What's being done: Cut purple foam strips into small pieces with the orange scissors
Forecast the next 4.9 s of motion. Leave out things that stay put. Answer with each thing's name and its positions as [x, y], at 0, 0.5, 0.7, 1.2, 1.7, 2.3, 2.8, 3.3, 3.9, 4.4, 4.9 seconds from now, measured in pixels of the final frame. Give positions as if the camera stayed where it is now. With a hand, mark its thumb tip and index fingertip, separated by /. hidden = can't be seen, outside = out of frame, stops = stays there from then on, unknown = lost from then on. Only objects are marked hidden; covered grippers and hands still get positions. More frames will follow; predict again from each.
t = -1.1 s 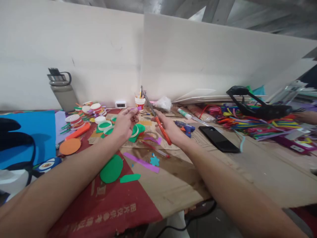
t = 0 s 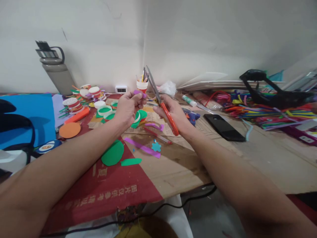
orange-handled scissors: [161, 102] [162, 103] [161, 103] [162, 103] [164, 102] [156, 107] stops
left hand: [144, 93]/[142, 95] [143, 91]/[141, 95] [144, 92]/[140, 96] [144, 93]/[139, 96] [143, 99]/[140, 100] [140, 92]/[139, 93] [141, 94]/[137, 94] [140, 94]/[137, 94] [141, 91]/[136, 94] [139, 92]/[135, 94] [140, 89]/[137, 92]
right hand: [152, 108]/[153, 100] [152, 107]/[153, 101] [151, 108]/[153, 101] [153, 107]/[154, 101] [155, 105]/[158, 101] [148, 110]/[152, 111] [149, 109]/[152, 110] [148, 109]/[153, 111] stops

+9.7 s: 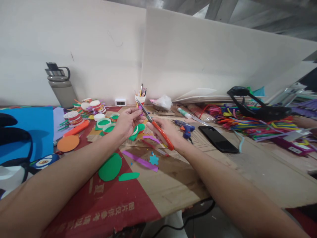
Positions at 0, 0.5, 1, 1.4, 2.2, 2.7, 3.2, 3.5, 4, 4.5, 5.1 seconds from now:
orange-handled scissors: [153, 123] [160, 116] [161, 116] [156, 119] [154, 122] [154, 122] [155, 122] [155, 121] [154, 122] [154, 122] [156, 121]
small purple foam piece: [141, 109] [144, 115] [150, 121] [142, 109] [143, 112] stops
left hand: [143, 110]/[141, 109] [146, 112]/[144, 109] [153, 117]/[154, 120] [144, 110]/[143, 111] [147, 111]/[143, 111] [147, 111]/[143, 111] [148, 112]/[143, 111] [147, 110]/[143, 111] [147, 111]/[143, 112] stops
right hand: [145, 124]/[150, 129] [150, 116]/[155, 122] [150, 116]/[155, 120] [148, 120]/[151, 121] [146, 123]/[149, 125] [146, 123]/[148, 124] [146, 122]/[148, 125] [148, 121]/[151, 124] [147, 123]/[149, 125] [146, 123]/[147, 124] [148, 120]/[149, 124]

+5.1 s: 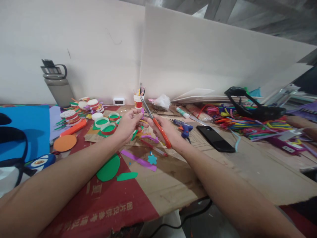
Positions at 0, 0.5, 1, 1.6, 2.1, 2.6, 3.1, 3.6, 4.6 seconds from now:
orange-handled scissors: [155, 120] [160, 124] [161, 124] [167, 113] stops
small purple foam piece: [143, 112] [145, 118] [149, 135] hidden hidden hidden hidden [145, 138] [146, 137]
long purple foam strip: [139, 161] [139, 161] [139, 161] [139, 161] [131, 155] [148, 125] [146, 108] [143, 105] [145, 109]
left hand: [145, 113]/[142, 113] [147, 119]/[144, 120] [150, 131]/[151, 133] [141, 102]/[143, 105] [118, 60]/[124, 64] [149, 87]/[148, 95] [153, 99]/[148, 104] [151, 95]/[149, 101] [154, 100]/[151, 106]
right hand: [146, 120]/[148, 124] [159, 127]/[160, 124] [161, 130]/[161, 126] [146, 136]/[146, 135] [142, 157]/[139, 155] [147, 127]/[148, 129] [151, 124]/[149, 125] [151, 139]/[150, 138] [152, 137]/[147, 137]

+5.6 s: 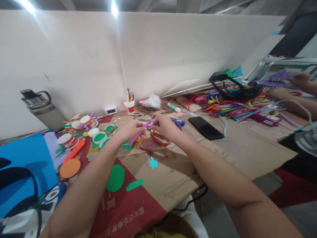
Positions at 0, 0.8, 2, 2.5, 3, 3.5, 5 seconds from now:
small purple foam piece: [150, 122] [150, 118] [153, 117] [155, 115] [148, 125] [149, 124] [145, 140]
long purple foam strip: [140, 133] [141, 130] [145, 129] [143, 126] [146, 126] [147, 126] [137, 120]
left hand: [148, 129]/[146, 132] [152, 121]/[151, 127] [150, 123]/[149, 126] [147, 120]/[145, 123] [150, 120]/[147, 122] [151, 120]/[148, 122] [140, 115]/[138, 117]
right hand: [151, 127]/[151, 121] [150, 119]/[151, 122] [152, 118]/[154, 122] [153, 117]/[154, 121] [148, 125]/[150, 127] [148, 124]/[151, 128] [158, 135]/[159, 129]

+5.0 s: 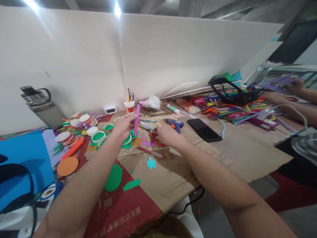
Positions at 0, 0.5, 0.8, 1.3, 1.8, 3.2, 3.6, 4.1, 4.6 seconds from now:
orange-handled scissors: [155, 130] [152, 119] [147, 124] [145, 127] [145, 129] [152, 131] [153, 134] [148, 140] [148, 140]
long purple foam strip: [137, 120] [130, 117] [127, 117] [129, 118] [128, 119] [124, 125] [120, 119] [117, 114] [118, 110]
left hand: [139, 115]/[138, 117] [132, 112]/[132, 113] [130, 112]/[129, 113] [133, 114]/[132, 117] [133, 115]/[132, 118] [129, 116]/[128, 117] [123, 112]/[122, 113] [119, 111]/[119, 110] [121, 108]/[120, 110]
right hand: [157, 135]/[158, 129] [154, 127]/[150, 115] [151, 131]/[146, 128] [148, 132]/[145, 132] [149, 133]/[144, 131] [153, 132]/[154, 133] [156, 137]/[159, 133] [135, 126]/[136, 126] [129, 125]/[131, 123]

